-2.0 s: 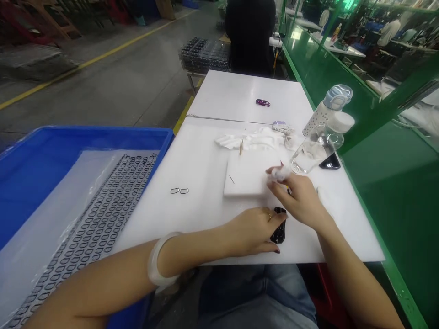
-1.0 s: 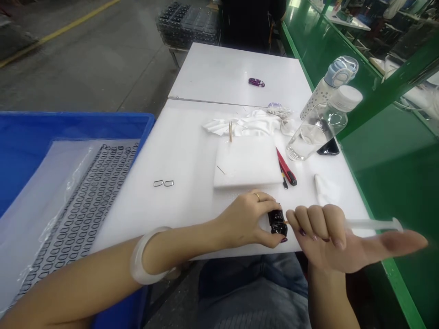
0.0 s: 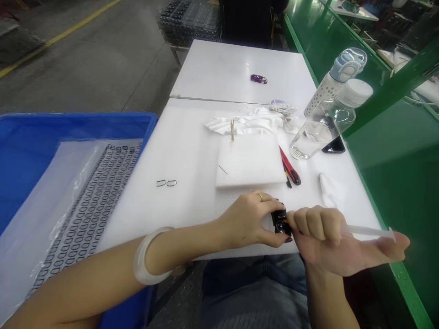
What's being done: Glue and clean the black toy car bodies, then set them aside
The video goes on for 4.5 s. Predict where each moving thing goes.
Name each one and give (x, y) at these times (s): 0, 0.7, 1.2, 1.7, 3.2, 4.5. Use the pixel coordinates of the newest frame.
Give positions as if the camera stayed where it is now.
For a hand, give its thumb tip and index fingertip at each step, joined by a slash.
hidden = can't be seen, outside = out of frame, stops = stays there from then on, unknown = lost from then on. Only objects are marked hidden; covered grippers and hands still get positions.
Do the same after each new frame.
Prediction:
clear glue syringe: (347, 229) (355, 251) (357, 252) (354, 260) (279, 165) (279, 165)
small white wiping cloth: (331, 190) (331, 190) (331, 190) (331, 190) (331, 190) (388, 61)
left hand: (287, 242)/(286, 212) (294, 244)/(286, 211) (294, 242)/(286, 209) (293, 242)/(285, 211) (279, 248)/(274, 212) (277, 248)/(275, 213)
right hand: (424, 244)/(337, 241) (373, 268)/(329, 256) (426, 302)/(343, 261) (436, 316)/(343, 267) (336, 173)/(332, 175) (389, 66)/(368, 80)

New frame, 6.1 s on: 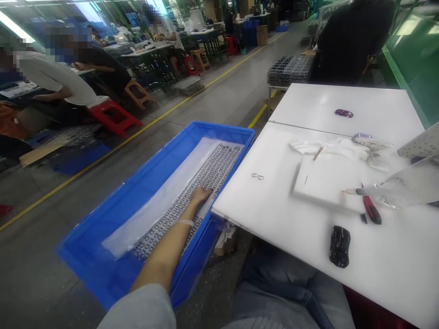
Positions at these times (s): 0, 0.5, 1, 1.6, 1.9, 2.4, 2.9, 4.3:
small white wiping cloth: hidden hidden outside outside outside outside (412, 270) (367, 273)
small toy window frame: hidden (204, 176) (219, 184) (244, 197) (260, 205) (268, 205) (348, 252) hidden
left hand: (213, 191)/(209, 192) (209, 171)/(204, 173) (251, 205)/(261, 207) (264, 206)/(264, 201) (262, 208)/(259, 205) (272, 208)/(264, 206) (356, 252)/(352, 250) (340, 253)/(348, 246)

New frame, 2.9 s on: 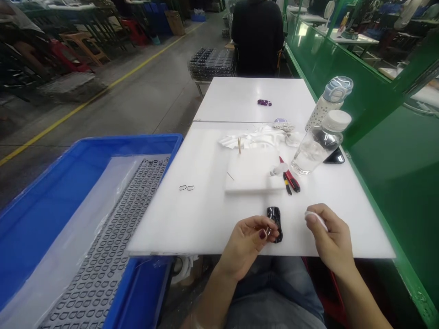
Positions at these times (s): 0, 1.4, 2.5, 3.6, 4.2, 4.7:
black toy car body: (274, 223) (275, 224) (274, 225) (277, 226) (348, 209) hidden
small white wiping cloth: (316, 219) (298, 234) (299, 229) (330, 211) stops
left hand: (270, 231)/(273, 227) (273, 230)/(277, 222) (271, 246)/(284, 214) (274, 226)/(278, 212) (263, 222)/(271, 220) (271, 229)/(276, 225)
right hand: (307, 213)/(307, 220) (286, 228)/(282, 230) (293, 229)/(289, 232) (333, 212)/(333, 204) (344, 216)/(353, 200) (386, 212)/(395, 200)

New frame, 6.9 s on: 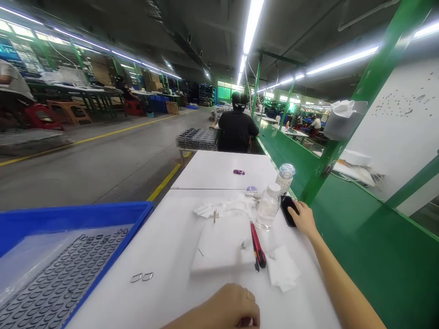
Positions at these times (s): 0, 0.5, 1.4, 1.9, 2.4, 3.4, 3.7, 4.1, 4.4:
left hand: outside (257, 328)/outside (258, 326)/outside (256, 327)/outside (256, 322)/outside (255, 317)/(255, 328) (253, 322)/outside stops
right hand: (291, 207)/(291, 202) (301, 216)/(298, 204) (297, 217)/(290, 208) (300, 216)/(292, 211) (301, 219)/(298, 208) (298, 218)/(297, 207) stops

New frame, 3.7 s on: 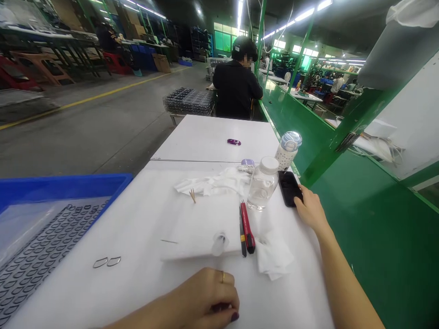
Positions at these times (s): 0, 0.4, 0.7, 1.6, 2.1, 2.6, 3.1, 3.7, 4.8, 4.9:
left hand: (233, 317)/(232, 327) (232, 314)/(231, 326) (232, 316)/(233, 327) (231, 317)/(230, 327) (233, 317)/(234, 325) (233, 320)/(233, 328) (233, 327)/outside stops
right hand: (298, 197)/(299, 186) (299, 196)/(299, 186) (298, 197)/(298, 186) (297, 196)/(297, 185) (284, 197)/(297, 179) (286, 202)/(297, 181) (288, 197)/(299, 180) stops

